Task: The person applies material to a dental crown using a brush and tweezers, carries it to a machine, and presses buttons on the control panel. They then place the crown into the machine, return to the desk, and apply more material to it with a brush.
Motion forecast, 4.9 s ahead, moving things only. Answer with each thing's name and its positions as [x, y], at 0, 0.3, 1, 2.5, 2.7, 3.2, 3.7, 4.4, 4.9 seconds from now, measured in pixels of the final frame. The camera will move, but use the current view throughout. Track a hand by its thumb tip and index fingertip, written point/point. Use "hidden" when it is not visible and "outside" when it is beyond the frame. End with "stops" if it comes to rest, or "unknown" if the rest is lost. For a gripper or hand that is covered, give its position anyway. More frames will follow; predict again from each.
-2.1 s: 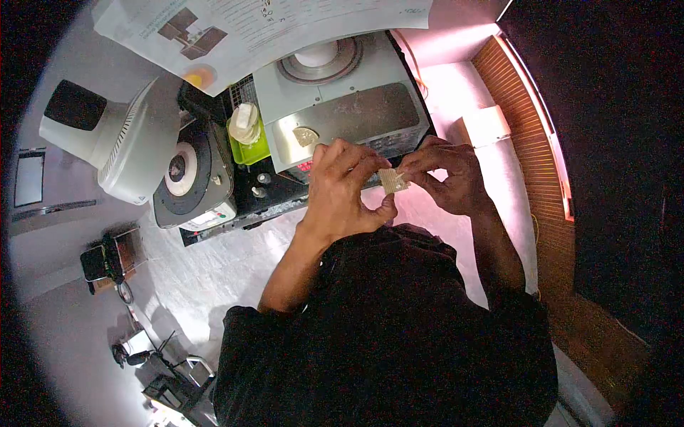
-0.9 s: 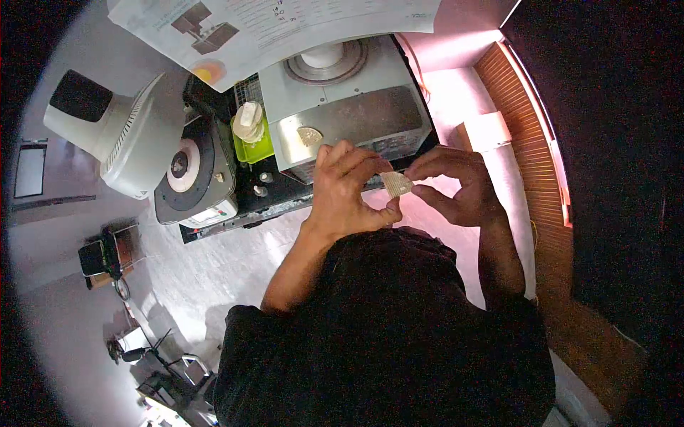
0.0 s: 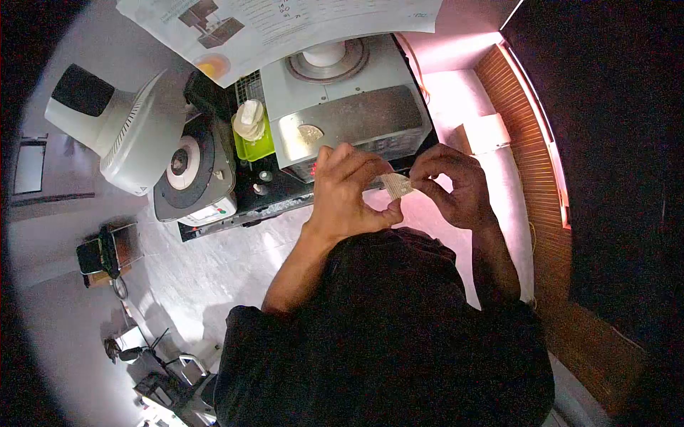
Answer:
beige wedge-shaped honeycomb firing tray: [397, 185] [396, 188] [371, 212] [120, 294] [113, 303] [105, 319] [99, 328] [123, 377] [143, 402]
left hand: [391, 199]/[387, 173] [390, 201]/[387, 176] [363, 225]/[352, 204] [114, 298]/[110, 298] [107, 304]/[104, 305] [101, 321]/[98, 320] [96, 331]/[95, 332] [120, 379]/[121, 381] [139, 402]/[141, 406]
right hand: [413, 184]/[416, 177] [414, 185]/[416, 179] [387, 218]/[380, 206] [116, 264]/[114, 266] [95, 282]/[94, 285] [100, 298]/[101, 300] [94, 314]/[95, 314] [114, 359]/[115, 358] [132, 397]/[133, 397]

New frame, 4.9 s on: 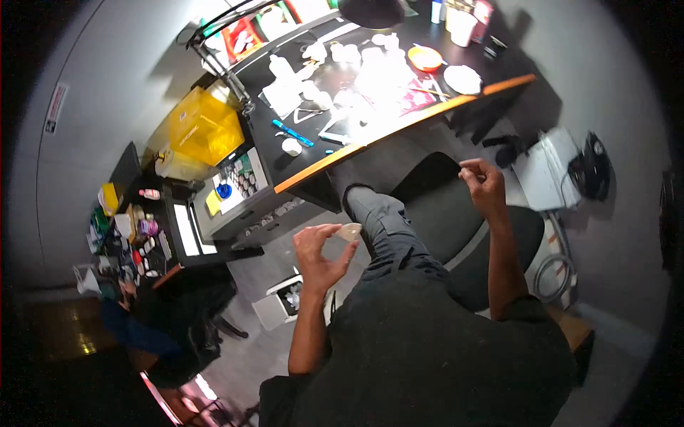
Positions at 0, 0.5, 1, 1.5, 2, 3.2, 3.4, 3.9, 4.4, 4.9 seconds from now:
beige wedge-shaped honeycomb firing tray: [349, 232] [341, 125] [358, 126] [352, 121] stops
small white dental crown: hidden hidden hidden hidden hidden [414, 83] [416, 79] [424, 81] [439, 78] [438, 53]
left hand: [354, 243]/[341, 227] [336, 125]/[329, 116] [351, 126]/[345, 114] [346, 121]/[337, 109] [317, 131]/[311, 125] [327, 138]/[325, 137] [340, 133]/[338, 132] [368, 125]/[363, 123] [347, 113]/[344, 108] [327, 173]/[327, 172]
right hand: [466, 168]/[462, 164] [377, 80]/[375, 77] [378, 98]/[371, 97] [376, 99]/[370, 98] [378, 101]/[376, 97] [415, 88]/[416, 82] [418, 84]/[419, 78] [426, 85]/[426, 82] [440, 81]/[441, 77] [440, 55]/[440, 52]

